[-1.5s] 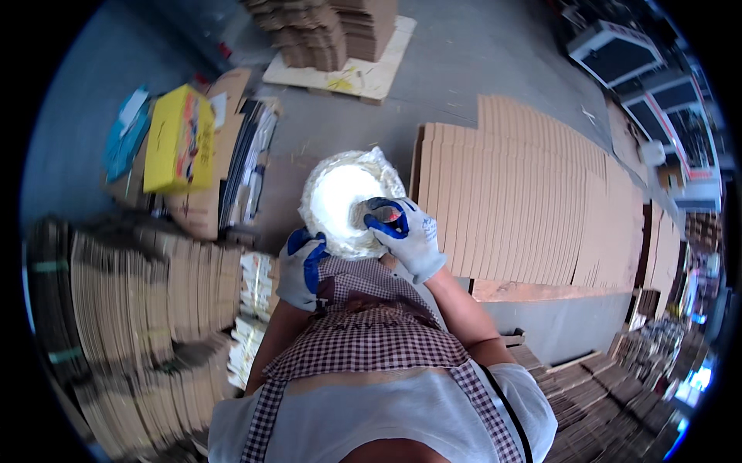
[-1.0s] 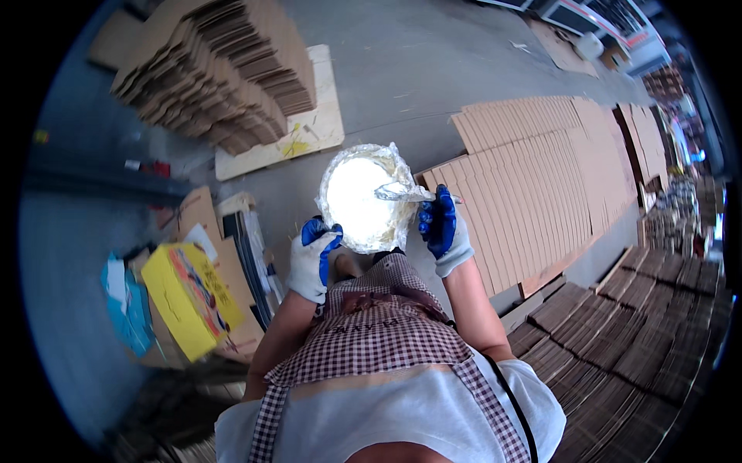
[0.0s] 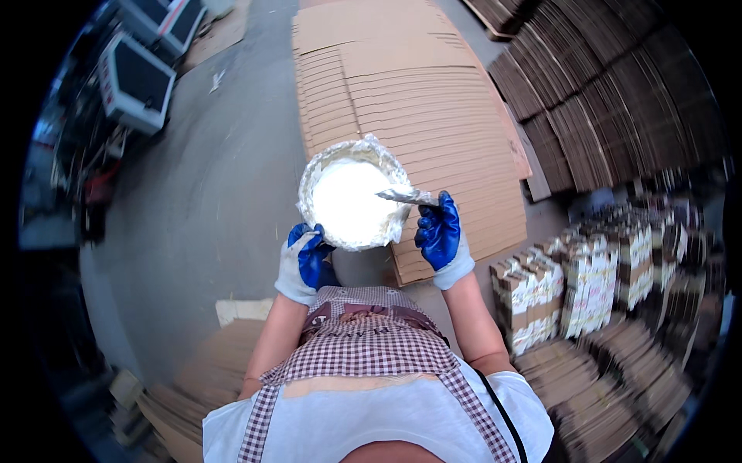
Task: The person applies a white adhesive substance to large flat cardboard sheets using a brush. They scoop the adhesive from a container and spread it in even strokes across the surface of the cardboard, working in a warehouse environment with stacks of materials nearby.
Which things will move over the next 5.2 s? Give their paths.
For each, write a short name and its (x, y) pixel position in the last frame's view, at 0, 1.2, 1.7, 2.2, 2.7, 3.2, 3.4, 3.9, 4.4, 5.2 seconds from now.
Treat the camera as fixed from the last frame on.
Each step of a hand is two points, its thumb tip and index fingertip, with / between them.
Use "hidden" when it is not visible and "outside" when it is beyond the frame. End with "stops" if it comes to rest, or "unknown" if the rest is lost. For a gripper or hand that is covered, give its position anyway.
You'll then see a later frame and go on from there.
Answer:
plastic-lined bowl of white glue: (354, 194) (402, 41) stops
glue brush with red-tipped handle: (412, 198) (437, 206) (440, 194) (433, 169) (464, 185) (491, 243) (498, 292) (455, 214) (435, 177) (469, 216)
left hand: (311, 235)/(314, 229) (373, 44)/(382, 44) (374, 49)/(367, 45) (366, 69)/(373, 70) (403, 97)/(412, 86) (398, 94)/(409, 81) (398, 94)/(409, 82) (399, 95)/(408, 84) stops
right hand: (448, 193)/(432, 202) (442, 229)/(431, 215) (443, 215)/(433, 202) (439, 194)/(432, 184) (458, 179)/(468, 189) (491, 245)/(496, 264) (498, 293)/(502, 310) (447, 213)/(458, 223) (413, 181)/(425, 171) (456, 204)/(469, 205)

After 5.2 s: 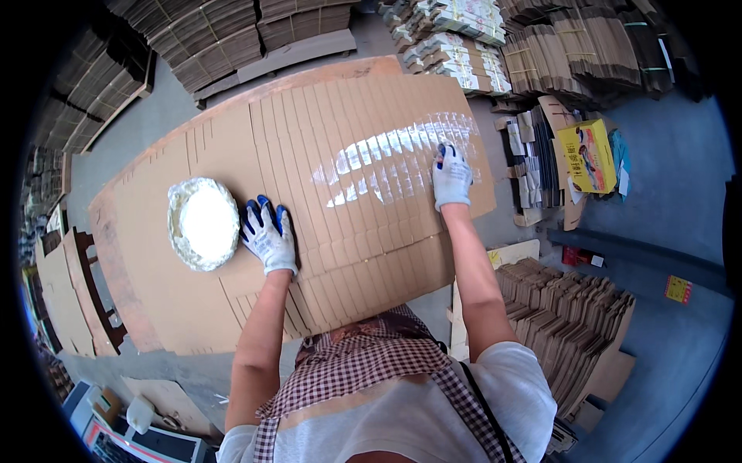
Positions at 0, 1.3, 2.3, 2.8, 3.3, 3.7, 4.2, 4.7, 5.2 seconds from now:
glue brush with red-tipped handle: (445, 150) (448, 124) (456, 174) (476, 197) (489, 174) (439, 154) (464, 146) (467, 156) (511, 174)
left hand: (281, 212)/(262, 198) (275, 220)/(255, 209) (274, 218)/(252, 207) (275, 215)/(256, 201) (277, 213)/(259, 198) (278, 214)/(259, 199) (280, 213)/(261, 198) (276, 216)/(257, 204) (355, 230)/(347, 205)
right hand: (429, 162)/(431, 147) (447, 127)/(462, 126) (461, 175)/(474, 165) (479, 201)/(489, 194) (487, 170)/(495, 167) (440, 174)/(436, 155) (463, 155)/(465, 146) (470, 164)/(473, 152) (516, 179)/(521, 178)

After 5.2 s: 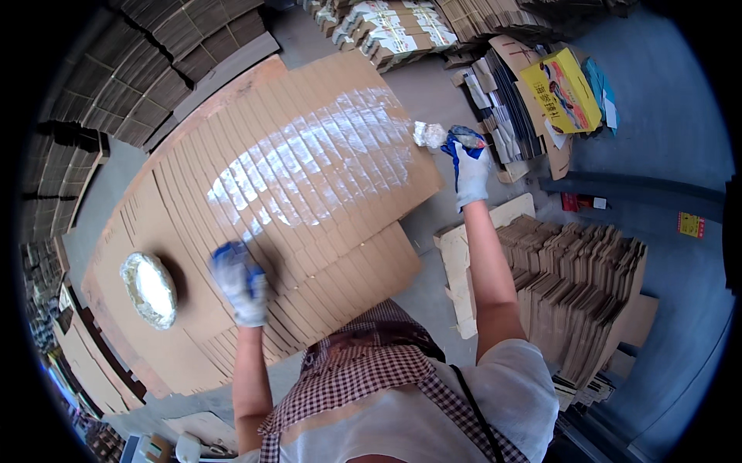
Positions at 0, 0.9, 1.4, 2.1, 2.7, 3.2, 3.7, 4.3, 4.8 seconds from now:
glue brush with red-tipped handle: (448, 137) (419, 155) (429, 119) (400, 101) (405, 76) (429, 124) (443, 160) (463, 151) (463, 152)
left hand: (262, 267)/(245, 246) (463, 186)/(468, 173) (463, 178)/(469, 164) (458, 171)/(471, 164) (467, 185)/(472, 174) (470, 178)/(481, 168) (410, 247)/(406, 235) (432, 202)/(432, 192) (423, 194)/(435, 191)
right hand: (454, 141)/(463, 138) (421, 169)/(426, 147) (426, 133)/(425, 111) (400, 113)/(402, 96) (399, 81)/(407, 65) (423, 126)/(435, 119) (441, 161)/(455, 153) (466, 148)/(475, 146) (454, 156)/(469, 148)

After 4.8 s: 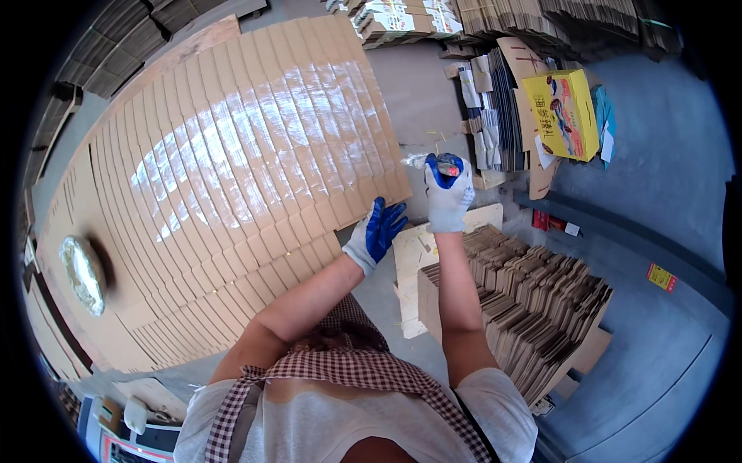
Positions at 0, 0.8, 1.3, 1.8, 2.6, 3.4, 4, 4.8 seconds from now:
glue brush with red-tipped handle: (434, 163) (388, 151) (338, 188) (220, 243) (123, 248) (87, 268) (108, 182) (123, 271)
left hand: (377, 200)/(393, 197) (389, 206)/(407, 208) (228, 304)/(218, 281) (146, 281)/(131, 265) (143, 262)/(132, 246) (150, 260)/(136, 243) (145, 264)/(134, 247) (130, 272)/(120, 255)
right hand: (422, 165)/(442, 159) (387, 162)/(401, 142) (327, 195)/(343, 173) (220, 254)/(226, 228) (124, 255)/(124, 237) (77, 265)/(82, 254) (101, 185)/(112, 165) (122, 279)/(121, 257)

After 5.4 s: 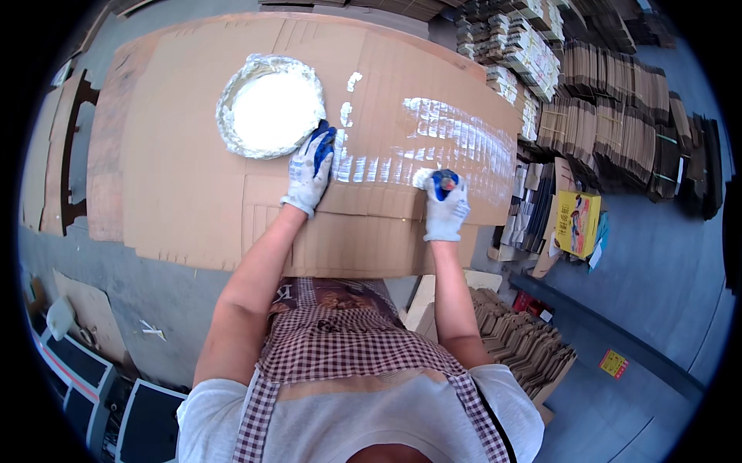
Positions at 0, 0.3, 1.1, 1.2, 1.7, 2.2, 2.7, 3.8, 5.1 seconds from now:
glue brush with red-tipped handle: (435, 181) (403, 182) (364, 154) (373, 139) (400, 128) (366, 118) (372, 92) (385, 78) (361, 138)
right hand: (424, 179)/(441, 172) (404, 189)/(421, 176) (376, 183)/(370, 163) (377, 171)/(372, 152) (391, 131)/(404, 119) (356, 124)/(370, 110) (360, 96)/(376, 85) (374, 77)/(387, 72) (349, 143)/(364, 128)

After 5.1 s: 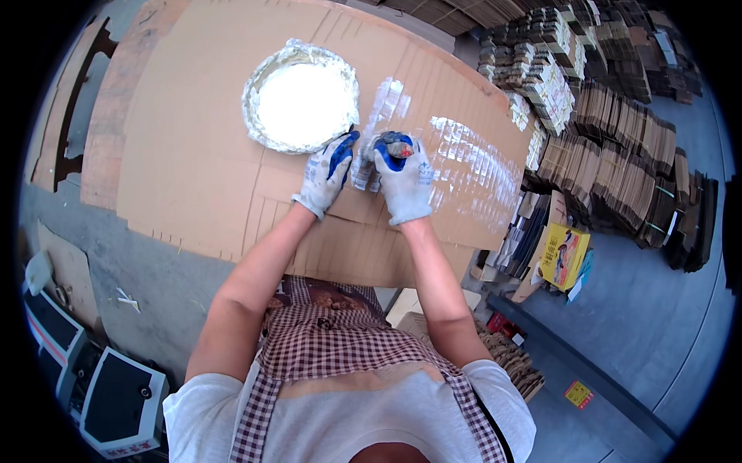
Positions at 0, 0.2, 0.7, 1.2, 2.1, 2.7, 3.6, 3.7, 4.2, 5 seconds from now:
glue brush with red-tipped handle: (387, 149) (380, 166) (375, 187) (398, 176) (401, 124) (409, 107) (416, 81) (410, 79) (405, 78) (414, 154)
right hand: (375, 153)/(391, 140) (368, 171)/(384, 155) (364, 191)/(376, 173) (388, 181)/(403, 164) (387, 128)/(402, 115) (395, 109)/(413, 99) (405, 80)/(422, 71) (401, 77)/(417, 68) (400, 81)/(414, 75) (408, 163)/(417, 147)

